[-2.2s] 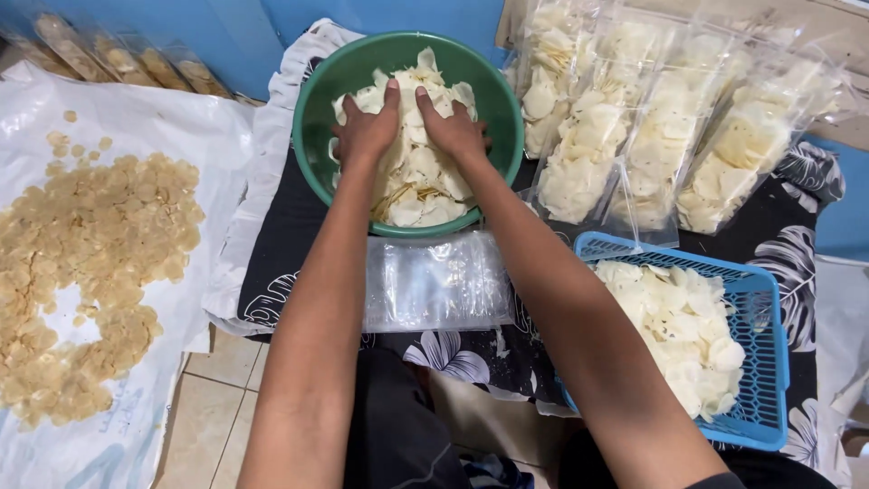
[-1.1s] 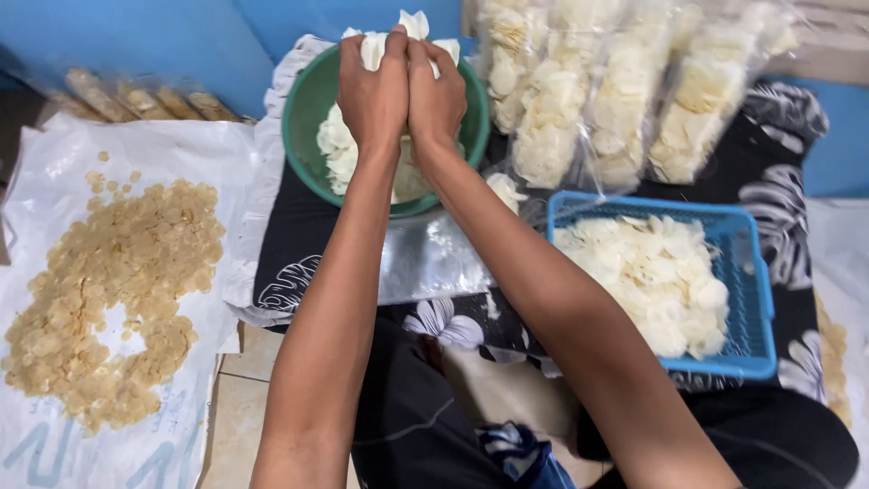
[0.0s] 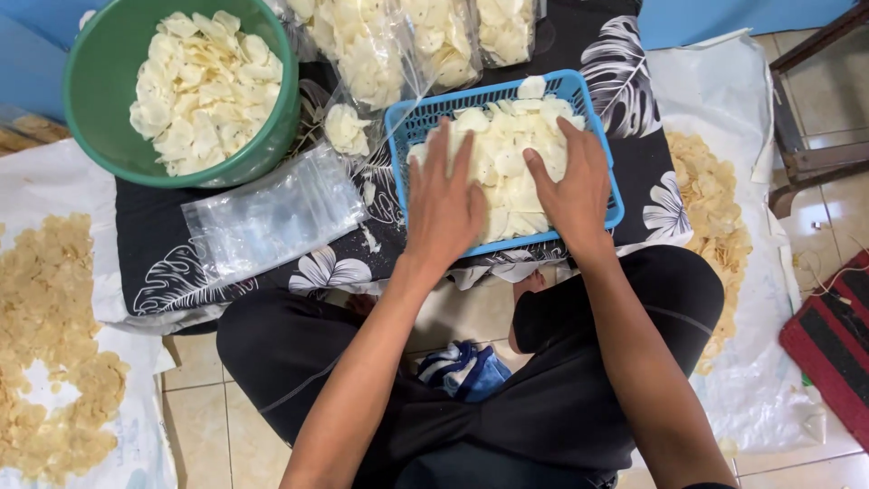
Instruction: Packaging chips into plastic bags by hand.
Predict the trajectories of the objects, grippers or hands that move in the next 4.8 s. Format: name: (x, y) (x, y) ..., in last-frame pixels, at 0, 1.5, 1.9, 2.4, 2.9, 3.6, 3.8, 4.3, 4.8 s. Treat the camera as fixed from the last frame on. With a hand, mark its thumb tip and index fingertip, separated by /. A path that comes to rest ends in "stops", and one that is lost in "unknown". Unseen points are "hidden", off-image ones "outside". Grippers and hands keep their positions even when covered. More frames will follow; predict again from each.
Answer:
clear plastic bag with a few chips: (350, 129) (350, 129) (350, 129) (350, 129) (350, 129) (350, 129) (375, 134) (372, 145) (384, 148)
double handful of white chips: hidden (167, 86) (140, 33) (457, 108) (499, 160) hidden hidden hidden hidden
left hand: (469, 182)/(469, 141) (135, 72)/(149, 83) (109, 31)/(121, 30) (447, 121)/(434, 99) (500, 174)/(481, 151) (392, 117)/(363, 86) (378, 144)/(323, 62) (365, 157)/(307, 50) (367, 179)/(350, 85)
right hand: (529, 151)/(557, 121) (156, 69)/(184, 72) (140, 34)/(159, 24) (466, 127)/(479, 105) (527, 154)/(528, 137) (433, 72)/(433, 48) (398, 81)/(394, 65) (379, 122)/(363, 116) (459, 127)/(454, 119)

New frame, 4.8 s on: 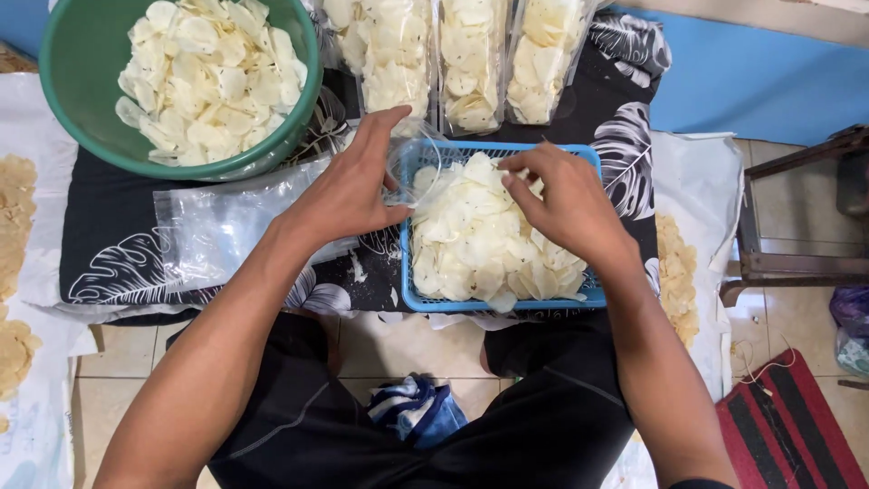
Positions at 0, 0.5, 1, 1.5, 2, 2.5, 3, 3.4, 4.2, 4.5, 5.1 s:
right hand: (512, 182)/(506, 170) (516, 183)/(506, 171) (531, 164)/(533, 146) (544, 179)/(528, 171) (536, 180)/(528, 171) (475, 165)/(469, 152) (465, 161)/(462, 154) (491, 149)/(486, 129) (485, 191)/(482, 170) (478, 189)/(478, 186) (514, 133)/(513, 117)

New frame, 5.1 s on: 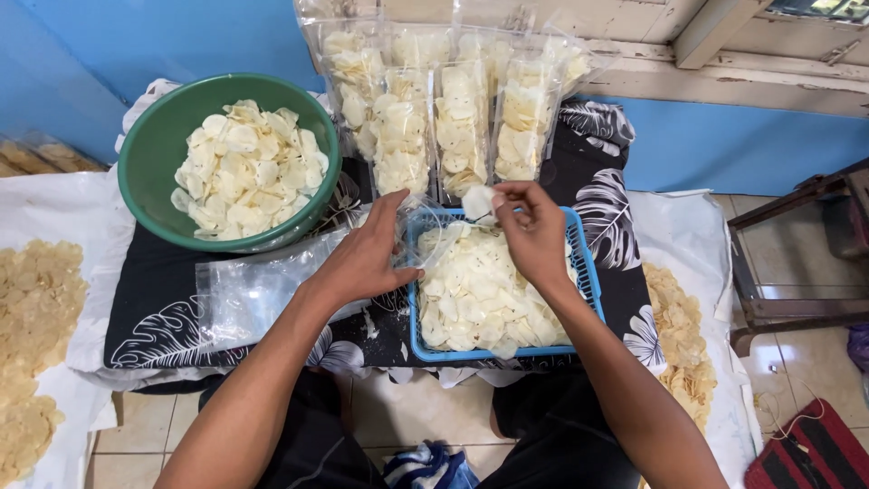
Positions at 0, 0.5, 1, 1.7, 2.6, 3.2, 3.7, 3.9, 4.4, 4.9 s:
round white chip: (478, 202) (443, 213) hidden hidden hidden hidden hidden hidden hidden hidden
round white chip: hidden hidden hidden hidden hidden hidden (469, 202) (440, 239) (418, 243) hidden
left hand: (411, 269)/(405, 194) (411, 273)/(405, 196) (408, 275)/(404, 197) (404, 269)/(394, 187) (405, 272)/(397, 189) (405, 273)/(398, 191) (406, 275)/(402, 191) (407, 278)/(402, 192) (408, 281)/(399, 196) (405, 290)/(395, 196)
right hand: (498, 201)/(496, 187) (472, 216)/(469, 204) (452, 227)/(459, 209) (516, 265)/(507, 249) (493, 252)/(490, 247) (467, 249)/(465, 246) (486, 204)/(485, 198) (457, 225)/(453, 220) (444, 236)/(434, 225) (436, 255)/(430, 235)

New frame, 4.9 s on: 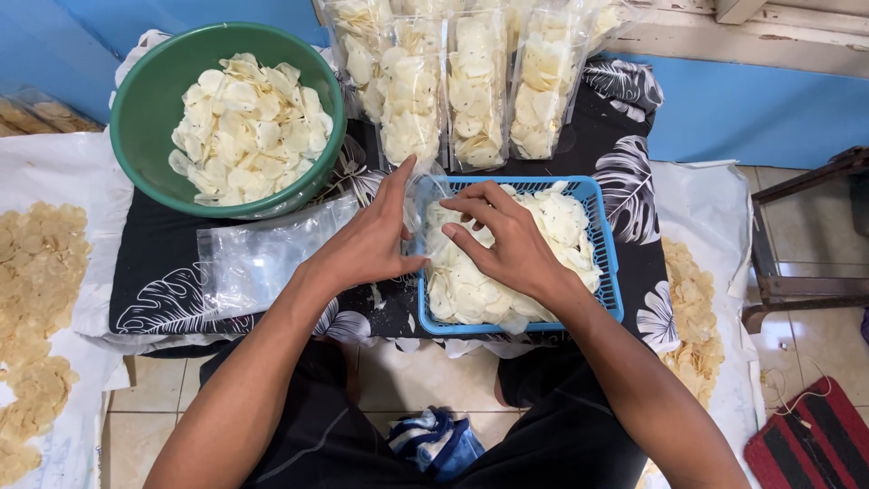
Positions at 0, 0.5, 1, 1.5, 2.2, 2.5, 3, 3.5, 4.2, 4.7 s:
pinch of white chips: hidden hidden (479, 211) (510, 174) (439, 213) hidden hidden hidden hidden hidden
right hand: (451, 225)/(445, 204) (496, 230)/(494, 213) (496, 217)/(494, 209) (522, 181)/(524, 164) (481, 196)/(465, 187) (516, 205)/(511, 197) (522, 214)/(518, 208) (528, 241)/(525, 225) (481, 194)/(487, 169) (471, 207)/(448, 197)

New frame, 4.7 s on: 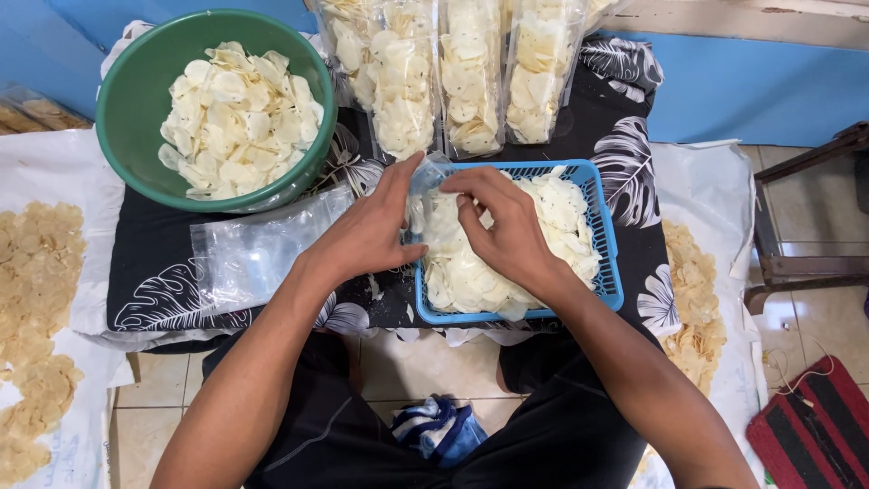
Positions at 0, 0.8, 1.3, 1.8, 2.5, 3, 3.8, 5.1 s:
clear plastic bag with a few chips: (426, 204) (427, 201) (429, 202) (425, 201) (425, 199) (409, 173) (445, 156) (411, 195)
left hand: (415, 247)/(415, 154) (412, 243)/(408, 152) (414, 244)/(411, 153) (411, 244)/(409, 153) (410, 246)/(410, 151) (412, 224)/(375, 119) (413, 224)/(360, 116) (418, 227)/(395, 143)
right hand: (466, 194)/(443, 184) (486, 230)/(478, 217) (450, 241)/(452, 226) (490, 197)/(490, 196) (474, 188)/(471, 138) (507, 158)/(496, 144) (508, 169)/(517, 173) (462, 208)/(458, 182)

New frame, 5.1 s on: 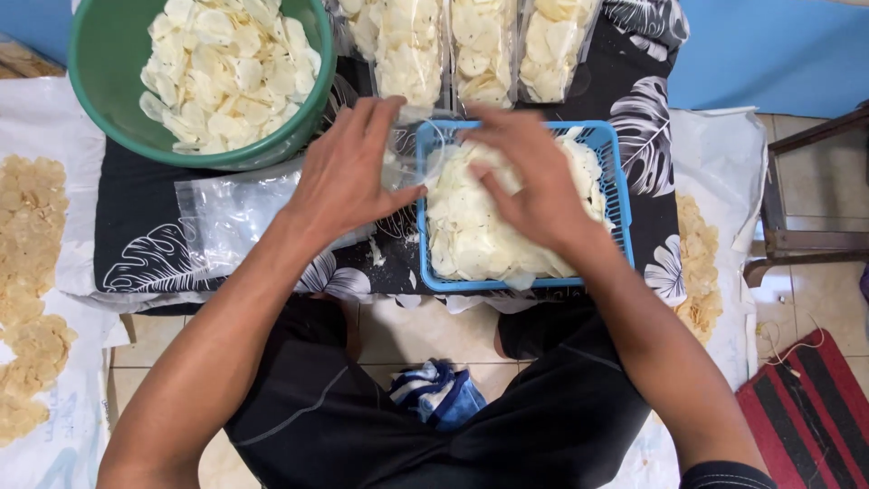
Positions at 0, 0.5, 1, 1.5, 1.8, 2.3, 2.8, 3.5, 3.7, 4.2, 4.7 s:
clear plastic bag with a few chips: (413, 153) (391, 141) (395, 138) (398, 150) (402, 154) (406, 156) (410, 156) (422, 161) (420, 160) (407, 136) (420, 160)
left hand: (420, 189)/(396, 94) (402, 192)/(361, 80) (404, 191)/(368, 87) (405, 202)/(377, 90) (402, 198)/(389, 99) (400, 200)/(392, 103) (403, 202)/(396, 103) (410, 209)/(411, 108) (408, 207)/(410, 107) (414, 188)/(386, 90) (423, 212)/(401, 97)
right hand: (469, 169)/(466, 139) (515, 252)/(493, 163) (522, 272)/(497, 163) (538, 164)/(536, 161) (523, 199)/(522, 178) (508, 175)/(509, 168) (514, 199)/(514, 197) (469, 152)/(452, 133) (489, 151)/(460, 152) (531, 171)/(524, 161) (522, 179)/(523, 168)

